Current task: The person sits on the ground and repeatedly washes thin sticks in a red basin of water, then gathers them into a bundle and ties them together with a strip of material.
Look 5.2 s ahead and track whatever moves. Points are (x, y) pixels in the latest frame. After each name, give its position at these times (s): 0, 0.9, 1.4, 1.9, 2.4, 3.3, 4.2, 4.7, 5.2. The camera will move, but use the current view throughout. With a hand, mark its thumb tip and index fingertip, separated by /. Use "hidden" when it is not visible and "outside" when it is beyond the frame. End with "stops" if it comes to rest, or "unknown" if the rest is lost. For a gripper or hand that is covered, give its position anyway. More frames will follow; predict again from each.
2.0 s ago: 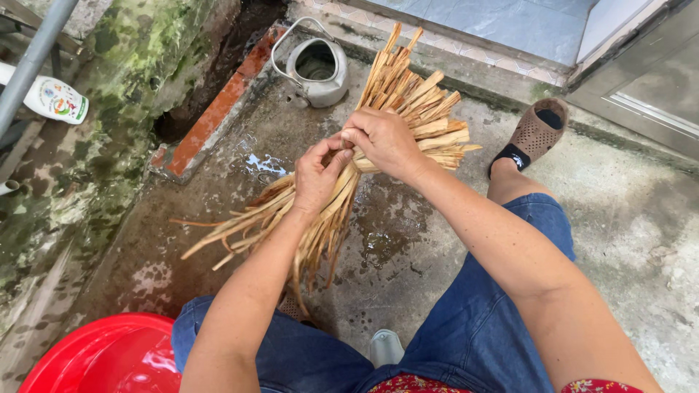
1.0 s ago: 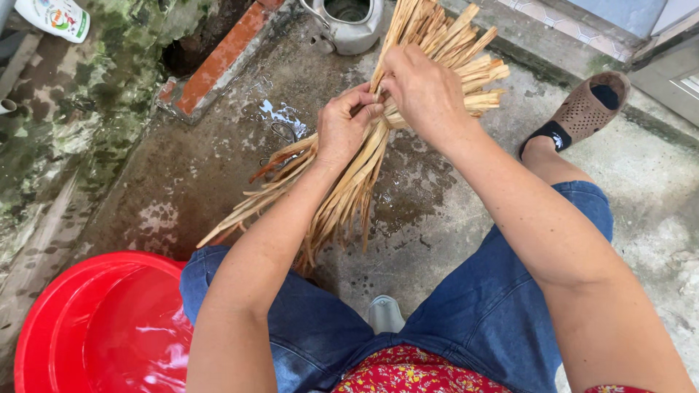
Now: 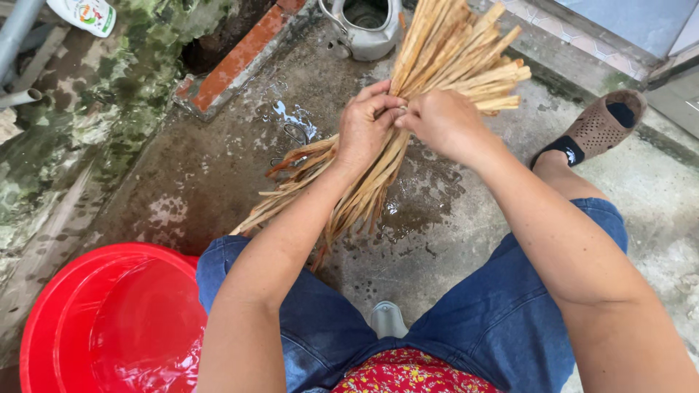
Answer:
bundle of dried sticks: (393, 120) (409, 119) (393, 112) (408, 123) (409, 118) (399, 116) (404, 104) (404, 94) (412, 85)
left hand: (397, 112)/(398, 101) (423, 139)/(393, 66) (410, 118)/(380, 67) (426, 117)/(390, 96) (404, 99)/(385, 95) (403, 113)/(380, 91) (408, 103)/(392, 92) (392, 91)/(382, 89) (402, 77)/(379, 39)
right hand: (405, 121)/(416, 124) (393, 83)/(410, 79) (409, 108)/(427, 111) (393, 95)/(411, 91) (418, 94)/(429, 90) (414, 112)/(413, 94) (420, 88)/(431, 75) (426, 91)/(422, 78) (411, 115)/(420, 72)

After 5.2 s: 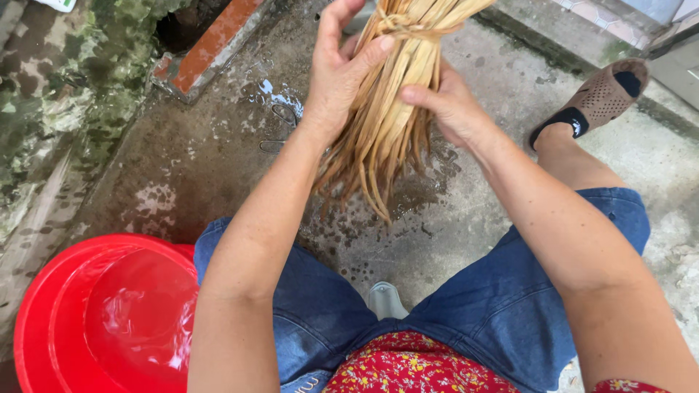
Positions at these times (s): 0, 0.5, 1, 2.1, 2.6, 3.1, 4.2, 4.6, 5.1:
bundle of dried sticks: (402, 60) (449, 78) (494, 61) outside outside (355, 25) (360, 51) outside outside
metal scissors: (287, 133) (287, 133) (304, 132) (253, 39) (170, 26) (228, 134) (273, 43) outside hidden
left hand: (391, 51)/(365, 9) (464, 94)/(439, 30) (294, 119)/(291, 115) (272, 39)/(270, 44) outside (247, 99)/(231, 64) (328, 71)/(296, 29) (334, 54)/outside outside
right hand: (403, 92)/(411, 46) (447, 47)/(459, 17) (520, 29)/outside (450, 13)/outside (465, 3)/outside (364, 98)/(371, 35) (382, 112)/(378, 102) (404, 62)/(392, 58) outside

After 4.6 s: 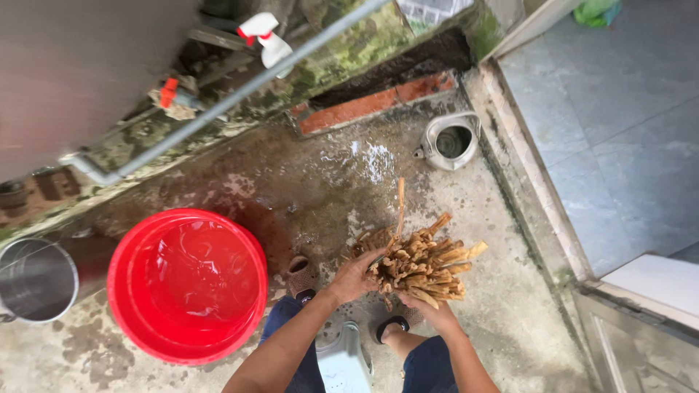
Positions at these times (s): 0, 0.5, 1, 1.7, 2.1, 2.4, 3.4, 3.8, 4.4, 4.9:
bundle of dried sticks: (415, 265) (476, 341) (341, 371) outside outside outside outside outside outside outside
metal scissors: (396, 281) (469, 350) outside outside outside outside outside outside outside outside
left hand: (378, 288)/(385, 247) (457, 368)/(492, 341) outside/(243, 385) outside outside outside outside outside outside outside
right hand: (406, 296)/(405, 282) (455, 314)/(422, 315) (321, 377)/(300, 356) outside outside outside outside outside outside outside

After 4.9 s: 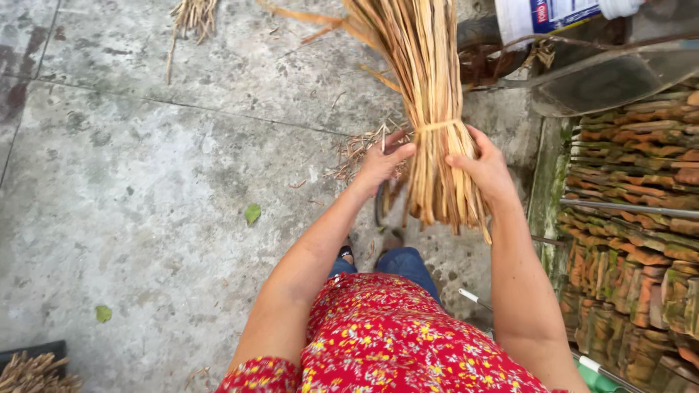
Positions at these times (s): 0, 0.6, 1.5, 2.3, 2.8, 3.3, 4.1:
bundle of dried sticks: (431, 98) (399, 104) (409, 132) (461, 122) (527, 156) (548, 167) (490, 112)
metal scissors: (382, 183) (363, 192) (351, 189) (385, 164) (423, 140) (446, 169) (439, 142)
left hand: (413, 148)/(404, 132) (385, 134)/(394, 145) (389, 107)/(411, 136) (444, 133)/(441, 106) (464, 86)/(477, 59) (509, 179)/(537, 118) (499, 120)/(495, 69)
right hand: (447, 160)/(463, 126) (460, 128)/(461, 100) (406, 158)/(439, 104) (481, 159)/(538, 85) (531, 169)/(560, 146) (555, 179)/(578, 162) (535, 251)/(542, 243)

